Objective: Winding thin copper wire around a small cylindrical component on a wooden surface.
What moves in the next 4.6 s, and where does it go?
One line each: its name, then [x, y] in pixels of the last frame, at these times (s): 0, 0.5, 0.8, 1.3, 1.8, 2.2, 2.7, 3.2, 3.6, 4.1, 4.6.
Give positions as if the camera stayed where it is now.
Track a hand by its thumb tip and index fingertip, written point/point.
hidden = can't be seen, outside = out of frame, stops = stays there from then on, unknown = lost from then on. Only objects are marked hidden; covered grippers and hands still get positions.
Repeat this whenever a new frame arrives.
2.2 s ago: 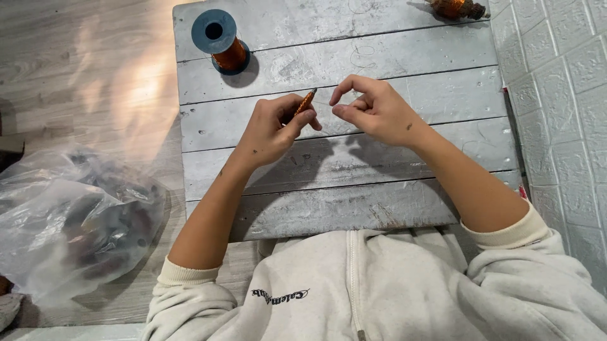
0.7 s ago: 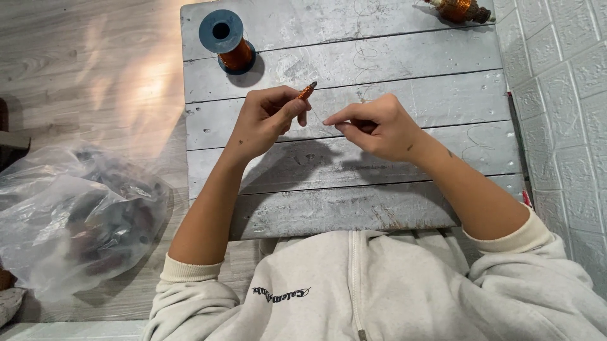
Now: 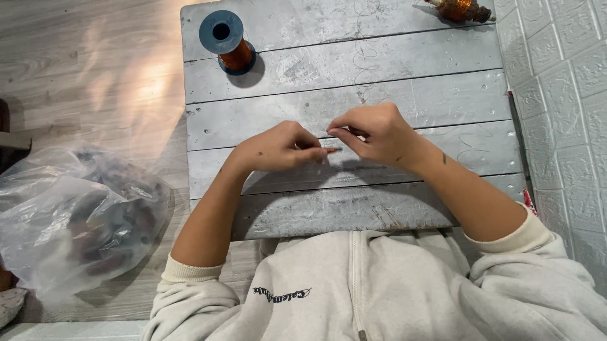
small rod wound with copper wire: [322, 152] [312, 136] [321, 139] [321, 110] [321, 115] [323, 117] [321, 116] [323, 118] [331, 140] [327, 109] [323, 112]
thin copper wire strand: [328, 133] [326, 129] [328, 133] [329, 118] [332, 124] [331, 118] [330, 122] [336, 116] [336, 129] [337, 112] [333, 117]
left hand: [320, 152]/[317, 165] [313, 146]/[321, 144] [326, 144]/[326, 147] [318, 119]/[317, 118] [317, 121]/[316, 122] [318, 115]/[325, 124] [316, 115]/[317, 128] [321, 127]/[320, 142] [327, 145]/[325, 158] [323, 116]/[328, 134] [317, 116]/[313, 126]
right hand: [334, 126]/[327, 127] [334, 126]/[329, 129] [334, 132]/[333, 129] [333, 120]/[335, 119] [336, 128]/[342, 126] [337, 120]/[339, 122] [335, 121]/[336, 122] [340, 118]/[339, 117] [339, 122]/[340, 123] [340, 108]/[339, 111] [339, 121]/[338, 120]

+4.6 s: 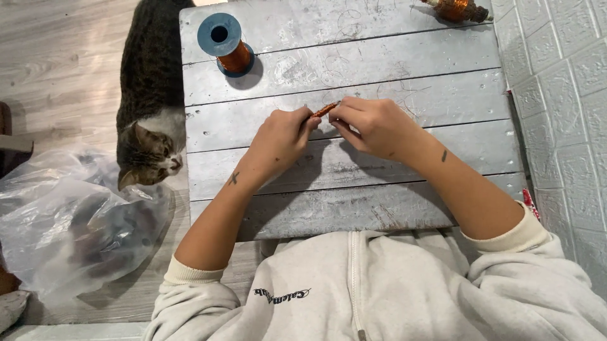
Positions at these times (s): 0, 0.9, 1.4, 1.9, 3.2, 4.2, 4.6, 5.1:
small rod wound with copper wire: [321, 113] [324, 118] [304, 100] [275, 86] [134, 55] [261, 76] [310, 90] [328, 82]
thin copper wire strand: [330, 117] [335, 117] [321, 109] [317, 64] [311, 57] [322, 64] [323, 95] [340, 89]
left hand: [315, 117]/[312, 127] [320, 120]/[319, 137] [315, 105]/[318, 103] [288, 89]/[289, 93] [143, 53]/[156, 61] [277, 83]/[278, 84] [320, 94]/[326, 98] [335, 95]/[327, 92]
right hand: [337, 121]/[335, 121] [340, 118]/[335, 117] [337, 119]/[323, 109] [353, 94]/[341, 59] [385, 53]/[380, 56] [369, 92]/[362, 57] [325, 118]/[317, 94] [345, 93]/[350, 93]

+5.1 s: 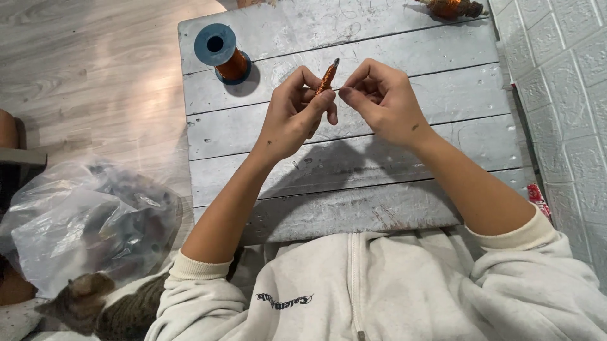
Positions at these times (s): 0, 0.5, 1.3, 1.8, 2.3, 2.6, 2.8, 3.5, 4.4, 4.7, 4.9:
small rod wound with copper wire: [324, 83] [326, 94] [328, 100] [332, 102] [337, 94] [339, 90] [338, 89] [340, 96] [326, 114] [318, 95] [308, 87]
thin copper wire strand: [338, 90] [338, 92] [338, 99] [336, 113] [346, 96] [348, 94] [348, 90] [347, 100] [342, 111] [336, 105] [335, 99]
left hand: [331, 96]/[324, 93] [334, 107]/[337, 99] [339, 105]/[332, 92] [321, 105]/[318, 90] [336, 105]/[320, 82] [332, 99]/[324, 80] [329, 108]/[317, 84] [337, 113]/[314, 69] [337, 124]/[330, 95] [318, 96]/[328, 102] [301, 85]/[320, 99]
right hand: [342, 94]/[347, 94] [343, 98]/[347, 96] [342, 99]/[341, 97] [333, 109]/[327, 103] [347, 95]/[343, 86] [349, 94]/[346, 85] [349, 99]/[347, 84] [348, 105]/[343, 90] [343, 112]/[341, 116] [343, 109]/[336, 107] [345, 104]/[336, 99]

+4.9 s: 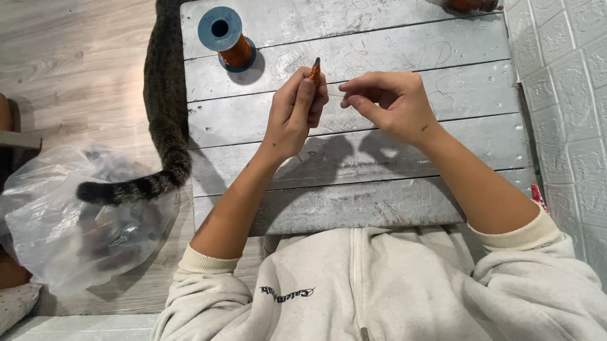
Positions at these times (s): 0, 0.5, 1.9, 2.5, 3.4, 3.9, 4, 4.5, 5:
small rod wound with copper wire: [314, 79] [308, 85] [305, 81] [304, 82] [312, 87] [319, 90] [322, 92] [324, 93] [320, 86]
thin copper wire strand: [341, 92] [350, 82] [346, 95] [347, 94] [348, 93] [349, 90] [350, 89] [351, 83] [357, 77]
left hand: [306, 76]/[326, 91] [332, 89]/[326, 89] [327, 82]/[326, 85] [326, 82]/[325, 82] [337, 87]/[337, 88] [344, 94]/[340, 92] [347, 96]/[341, 97] [350, 98]/[347, 94] [342, 93]/[346, 92]
right hand: [351, 97]/[343, 91] [356, 94]/[353, 81] [346, 103]/[361, 78] [348, 101]/[363, 80] [347, 100]/[359, 80] [352, 97]/[363, 75] [352, 94]/[365, 76] [354, 90]/[357, 75] [363, 83]/[360, 72]

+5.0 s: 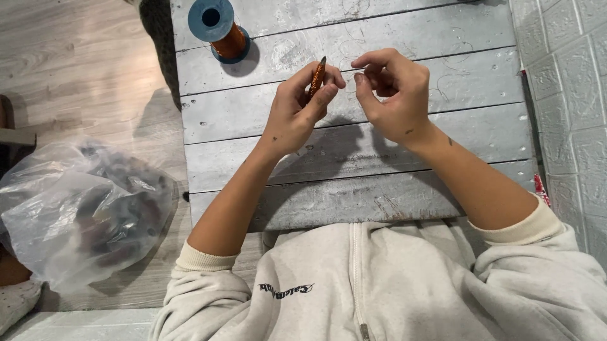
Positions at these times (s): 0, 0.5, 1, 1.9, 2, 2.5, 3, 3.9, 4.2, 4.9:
small rod wound with copper wire: [316, 81] [302, 69] [304, 70] [295, 58] [293, 55] [275, 50] [279, 53] [327, 91] [348, 129] [306, 70]
thin copper wire strand: [354, 71] [350, 71] [346, 77] [351, 77] [353, 77] [362, 68] [359, 61] [343, 97] [350, 117] [322, 87]
left hand: [338, 89]/[342, 87] [318, 72]/[318, 83] [320, 72]/[321, 81] [300, 59]/[306, 84] [299, 57]/[301, 83] [281, 50]/[288, 74] [283, 60]/[294, 73] [335, 94]/[332, 101] [348, 129]/[339, 136] [305, 67]/[316, 89]
right hand: [360, 78]/[357, 66] [360, 76]/[356, 76] [352, 81]/[351, 79] [359, 80]/[356, 76] [360, 78]/[358, 75] [370, 65]/[369, 64] [374, 59]/[378, 56] [350, 90]/[347, 99] [354, 115]/[356, 114] [345, 100]/[324, 87]

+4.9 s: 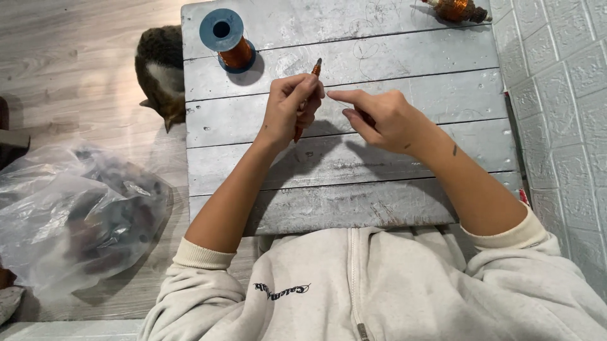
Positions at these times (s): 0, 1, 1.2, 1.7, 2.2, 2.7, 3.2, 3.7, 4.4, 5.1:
small rod wound with copper wire: [313, 78] [321, 84] [318, 137] [314, 83] [317, 129] [313, 97] [328, 110] [318, 130] [319, 89] [316, 74]
thin copper wire strand: [328, 94] [331, 100] [326, 110] [324, 91] [330, 105] [338, 99] [336, 103] [329, 131] [334, 95] [335, 91]
left hand: [312, 75]/[322, 96] [319, 85]/[326, 107] [317, 136]/[320, 154] [312, 83]/[311, 102] [318, 130]/[322, 143] [321, 97]/[309, 110] [330, 110]/[329, 130] [320, 135]/[317, 141] [325, 93]/[318, 91] [309, 73]/[318, 76]
right hand: [349, 108]/[330, 94] [349, 108]/[330, 101] [348, 115]/[330, 107] [338, 110]/[326, 93] [340, 103]/[335, 104] [345, 101]/[343, 102] [345, 101]/[337, 101] [333, 129]/[337, 127] [347, 104]/[336, 97] [349, 99]/[335, 89]

